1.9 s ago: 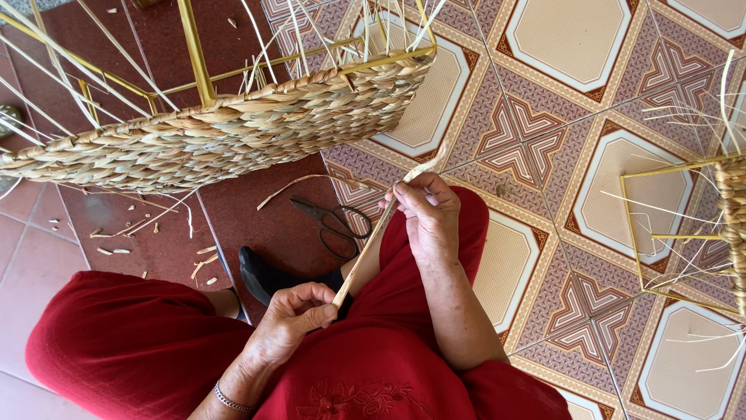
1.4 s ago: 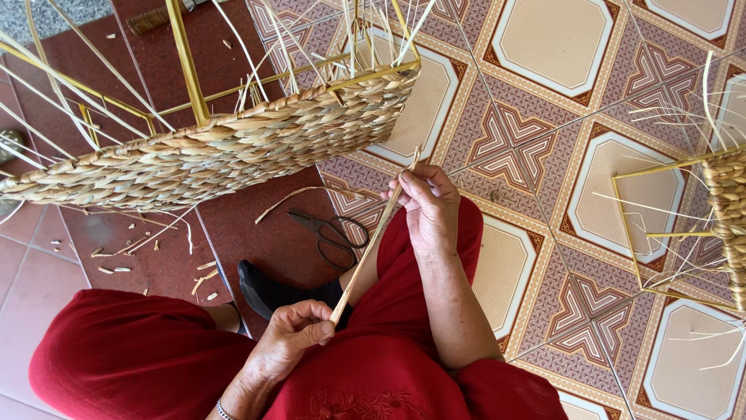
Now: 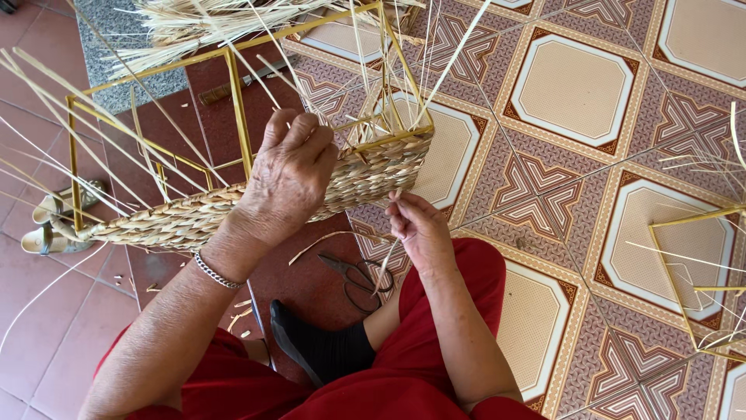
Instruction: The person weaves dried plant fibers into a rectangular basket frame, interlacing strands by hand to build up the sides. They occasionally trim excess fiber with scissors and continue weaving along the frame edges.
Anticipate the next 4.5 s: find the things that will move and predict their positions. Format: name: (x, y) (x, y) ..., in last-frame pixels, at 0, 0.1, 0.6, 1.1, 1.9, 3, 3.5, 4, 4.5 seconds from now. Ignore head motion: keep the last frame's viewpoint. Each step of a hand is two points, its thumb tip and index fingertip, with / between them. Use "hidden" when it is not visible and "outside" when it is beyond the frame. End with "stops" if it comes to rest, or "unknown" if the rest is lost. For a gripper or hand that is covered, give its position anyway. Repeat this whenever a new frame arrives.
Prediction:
dried fiber strand: (394, 216) (388, 221) (360, 184) (357, 161) (359, 163) (394, 212) (449, 179) (447, 184) (358, 175)
left hand: (323, 155)/(325, 149) (329, 153)/(327, 151) (345, 155)/(351, 156) (347, 149)/(355, 150) (342, 135)/(345, 142) (350, 152)/(351, 148) (353, 164)/(356, 155) (344, 163)/(361, 137) (355, 152)/(359, 130)
right hand: (402, 202)/(394, 196) (394, 203)/(387, 202) (367, 173)/(361, 177) (359, 166)/(361, 166) (360, 174)/(361, 170) (398, 204)/(392, 196) (449, 181)/(441, 173) (460, 179)/(448, 179) (374, 156)/(370, 173)

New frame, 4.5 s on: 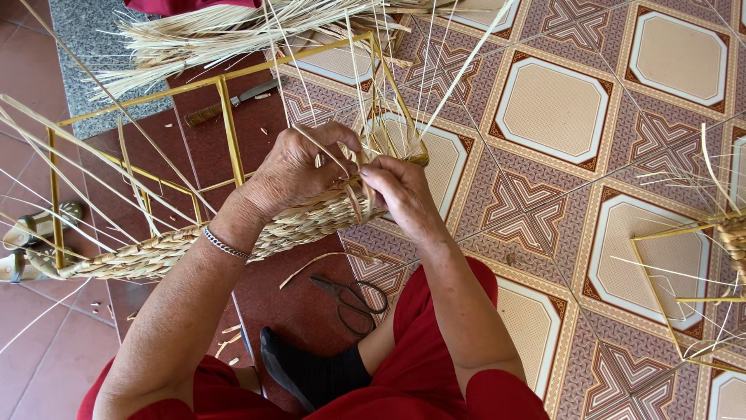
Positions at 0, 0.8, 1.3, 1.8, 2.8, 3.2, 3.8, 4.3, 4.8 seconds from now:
dried fiber strand: (356, 192) (363, 174) (356, 173) (362, 166) (350, 174) (366, 179) (354, 175) (359, 173) (359, 188)
left hand: (353, 170)/(357, 149) (352, 162)/(354, 158) (350, 163)/(347, 160) (356, 168)/(360, 153) (350, 168)/(364, 146) (353, 173)/(357, 165) (355, 166)/(359, 161) (357, 171)/(357, 170) (351, 176)/(359, 149)
right hand: (370, 173)/(367, 189) (366, 186)/(365, 182) (358, 185)/(363, 181) (369, 185)/(370, 180) (363, 179)/(369, 182) (359, 181)/(370, 180) (364, 178)/(369, 177) (362, 177)/(368, 179) (372, 190)/(376, 196)

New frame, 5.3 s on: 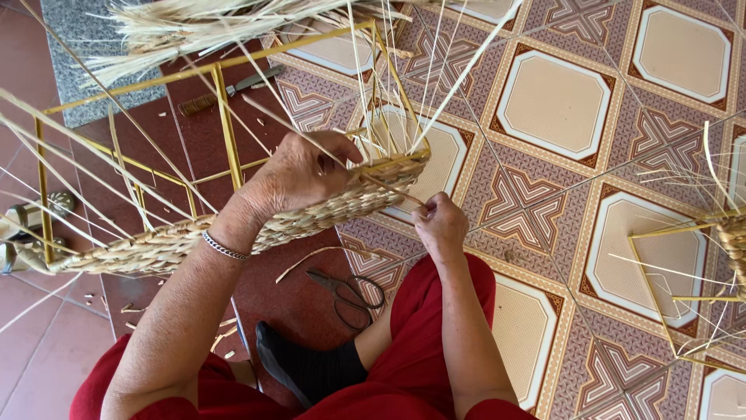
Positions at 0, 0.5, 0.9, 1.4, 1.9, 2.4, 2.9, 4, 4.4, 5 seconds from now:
dried fiber strand: (399, 192) (398, 190) (380, 187) (382, 225) (402, 175) (366, 176) (358, 167) (347, 163) (349, 165) (372, 176)
left hand: (352, 173)/(360, 165) (351, 173)/(355, 164) (354, 180)/(352, 160) (354, 169)/(349, 164) (325, 135)/(333, 125) (340, 166)/(354, 144) (345, 146)/(358, 143) (355, 160)/(371, 146) (360, 157)/(372, 129) (351, 180)/(350, 149)
right hand: (423, 209)/(427, 210) (424, 210)/(429, 209) (371, 186)/(384, 179) (379, 217)/(385, 206) (400, 201)/(397, 208) (378, 199)/(388, 214) (381, 180)/(380, 176) (368, 174)/(376, 170) (370, 172)/(375, 175) (378, 196)/(380, 198)

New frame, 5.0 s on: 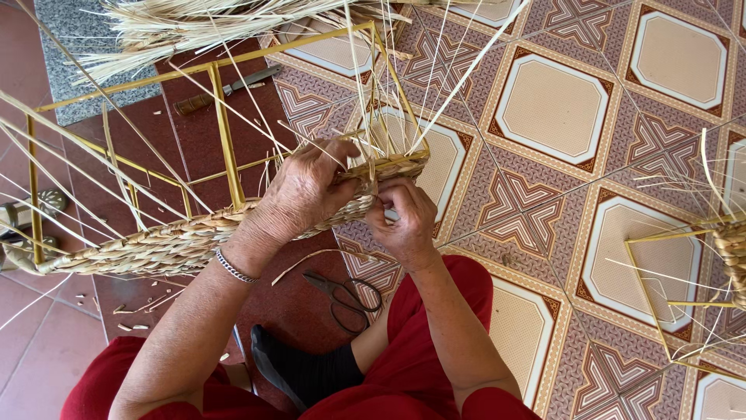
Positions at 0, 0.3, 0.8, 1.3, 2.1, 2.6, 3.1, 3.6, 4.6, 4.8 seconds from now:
dried fiber strand: (373, 177) (371, 184) (368, 184) (361, 171) (366, 196) (389, 197) (412, 213) (412, 170) (384, 156) (385, 160)
left hand: (353, 181)/(352, 150) (355, 179)/(345, 173) (351, 177)/(347, 174) (344, 179)/(350, 173) (361, 183)/(348, 175) (357, 179)/(349, 159) (359, 172)/(356, 166) (339, 137)/(352, 109) (364, 142)/(372, 139) (368, 157)/(376, 144)
right hand: (378, 198)/(381, 200) (373, 206)/(375, 209) (369, 193)/(375, 187) (363, 180)/(364, 173) (363, 201)/(374, 206) (401, 212)/(403, 214) (444, 243)/(446, 247) (421, 179)/(423, 173) (416, 167)/(416, 167) (390, 190)/(391, 184)

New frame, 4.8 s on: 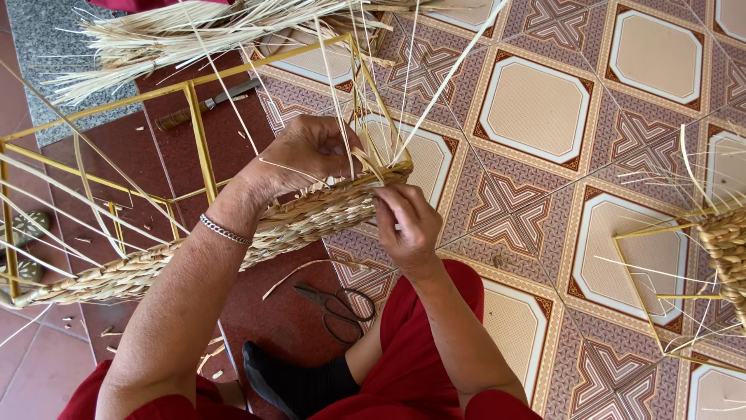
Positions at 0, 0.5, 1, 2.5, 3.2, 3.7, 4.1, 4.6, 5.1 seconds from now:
dried fiber strand: (371, 166) (371, 172) (372, 167) (376, 200) (367, 174) (364, 158) (357, 171) (363, 171) (366, 170)
left hand: (354, 164)/(361, 150) (357, 176)/(366, 162) (364, 172)/(371, 156) (356, 184)/(351, 178) (290, 203)/(332, 131) (353, 154)/(365, 146) (346, 162)/(357, 151) (362, 172)/(360, 166) (353, 172)/(363, 151)
right hand: (377, 195)/(378, 189) (370, 194)/(372, 188) (366, 186)/(376, 184) (384, 211)/(381, 205) (378, 199)/(386, 207) (369, 167)/(372, 178) (373, 194)/(374, 186) (369, 189)/(370, 181) (367, 184)/(372, 187)

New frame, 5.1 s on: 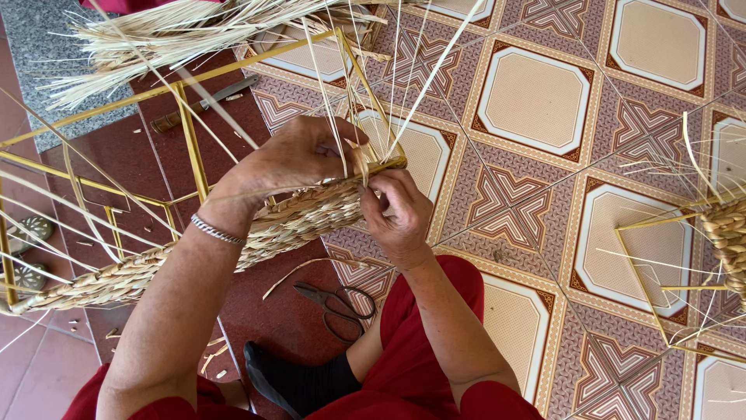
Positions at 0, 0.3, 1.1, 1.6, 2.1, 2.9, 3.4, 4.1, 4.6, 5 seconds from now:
dried fiber strand: (362, 167) (369, 187) (393, 207) (376, 162) (351, 139) (337, 138) (351, 135) (345, 159) (355, 160) (349, 163)
left hand: (349, 169)/(359, 147) (306, 180)/(342, 144) (320, 193)/(348, 159) (352, 177)/(354, 173) (316, 188)/(340, 140) (334, 139)/(336, 137) (341, 140)/(358, 123) (346, 161)/(360, 154) (363, 173)/(369, 160) (361, 174)/(360, 168)
right hand: (364, 181)/(369, 183) (383, 210)/(383, 211) (413, 217)/(414, 220) (396, 169)/(397, 178) (370, 148)/(368, 147) (406, 149)/(399, 146) (374, 199)/(370, 176) (371, 199)/(370, 175) (365, 200)/(369, 179) (367, 185)/(378, 176)

